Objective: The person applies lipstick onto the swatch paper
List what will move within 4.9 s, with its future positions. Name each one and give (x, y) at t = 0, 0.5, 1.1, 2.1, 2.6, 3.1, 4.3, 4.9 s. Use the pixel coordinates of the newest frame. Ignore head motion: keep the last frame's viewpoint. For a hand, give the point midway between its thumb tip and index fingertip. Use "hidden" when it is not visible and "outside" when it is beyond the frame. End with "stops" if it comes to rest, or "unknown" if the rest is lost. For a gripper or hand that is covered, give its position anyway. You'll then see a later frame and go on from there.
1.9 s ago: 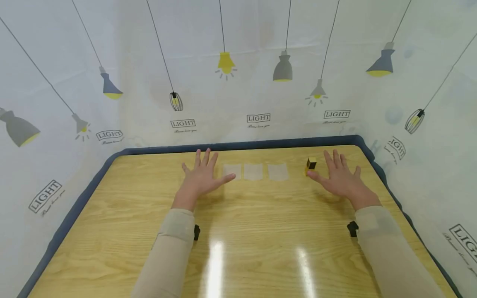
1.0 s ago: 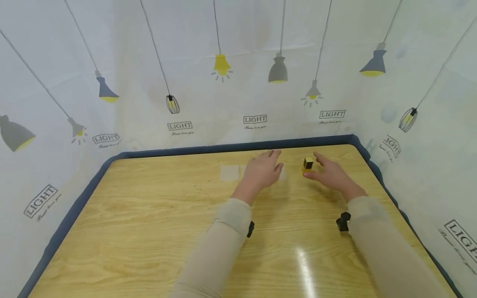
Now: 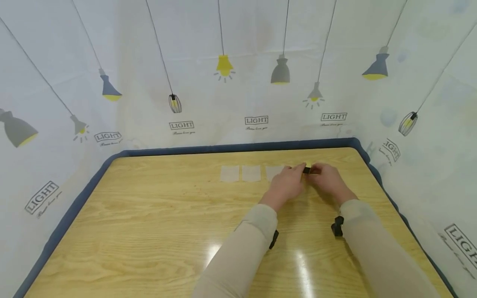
black and gold lipstick cap: (306, 170) (297, 158) (270, 162) (249, 190) (245, 187) (217, 177) (207, 174) (205, 175)
gold lipstick tube: hidden hidden (285, 163) (266, 190) (266, 186) (273, 180) (293, 178) (289, 178)
left hand: (302, 170) (294, 157) (267, 159) (257, 189) (253, 186) (222, 177) (210, 173) (207, 172)
right hand: (304, 172) (297, 161) (276, 162) (256, 191) (258, 187) (265, 180) (286, 176) (284, 176)

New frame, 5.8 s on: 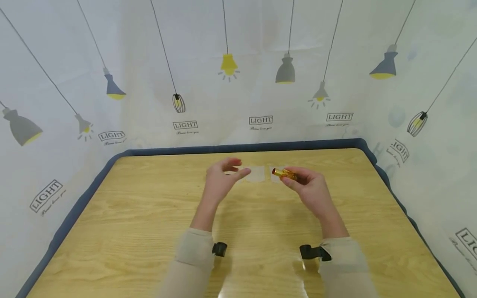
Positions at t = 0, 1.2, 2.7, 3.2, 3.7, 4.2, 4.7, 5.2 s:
gold lipstick tube: (285, 174) (270, 177) (266, 176) (269, 179) (269, 181) (268, 181) (267, 180) (269, 185)
left hand: (246, 164) (264, 173) (258, 172) (261, 174) (262, 176) (259, 175) (259, 176) (262, 177)
right hand: (282, 173) (267, 177) (264, 175) (265, 179) stops

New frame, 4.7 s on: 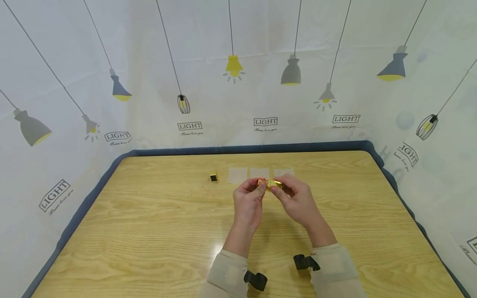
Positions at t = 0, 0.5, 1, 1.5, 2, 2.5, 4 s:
gold lipstick tube: (271, 183) (273, 188) (272, 184) (276, 185) (276, 184) (286, 165) (286, 171)
left hand: (263, 179) (266, 180) (264, 179) (267, 181) (269, 180) (274, 168) (276, 176)
right hand: (270, 184) (272, 184) (269, 184) (272, 185) (273, 184) (289, 167) (285, 169)

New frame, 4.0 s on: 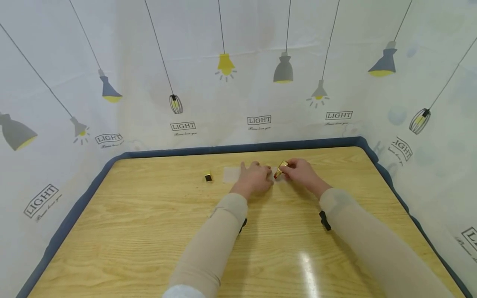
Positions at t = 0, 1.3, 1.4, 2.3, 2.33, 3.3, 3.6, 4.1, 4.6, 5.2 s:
gold lipstick tube: (281, 169) (289, 164) (290, 163) (294, 161) (294, 161) (270, 160) (264, 164) (258, 166) (254, 169) (258, 166)
left hand: (271, 174) (271, 175) (271, 175) (271, 173) (271, 172) (250, 171) stops
right hand: (280, 167) (286, 159) (287, 159) (293, 159) (293, 158) (269, 157) (262, 162) (256, 165) (253, 165) (258, 162)

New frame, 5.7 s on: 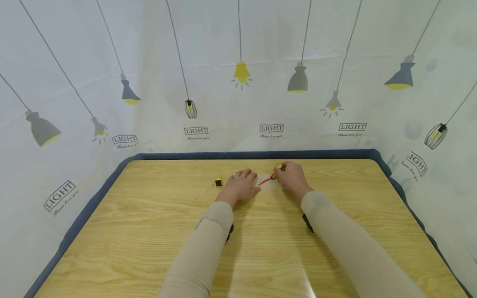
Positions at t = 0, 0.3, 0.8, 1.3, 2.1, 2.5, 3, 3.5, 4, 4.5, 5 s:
gold lipstick tube: (277, 171) (281, 168) (285, 164) (277, 162) (261, 169) (252, 173) (247, 176) (242, 178) (246, 175) (255, 170) (261, 160)
right hand: (276, 168) (279, 166) (285, 161) (277, 159) (259, 167) (251, 170) (245, 173) (242, 173) (244, 173) (255, 166) (258, 160)

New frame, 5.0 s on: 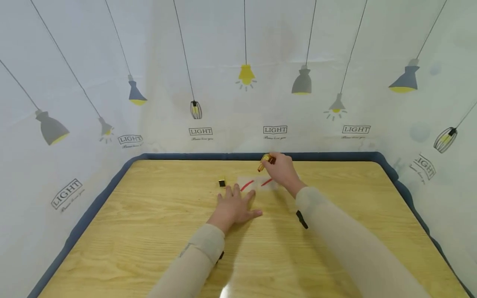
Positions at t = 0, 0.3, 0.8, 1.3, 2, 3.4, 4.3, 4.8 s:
gold lipstick tube: (265, 161) (266, 162) (276, 160) (293, 169) (281, 188) (279, 195) stops
left hand: (257, 197) (258, 196) (257, 192) (256, 179) (279, 185) (274, 188) stops
right hand: (262, 161) (264, 161) (278, 155) (294, 164) (284, 183) (282, 185) (278, 184) (277, 190)

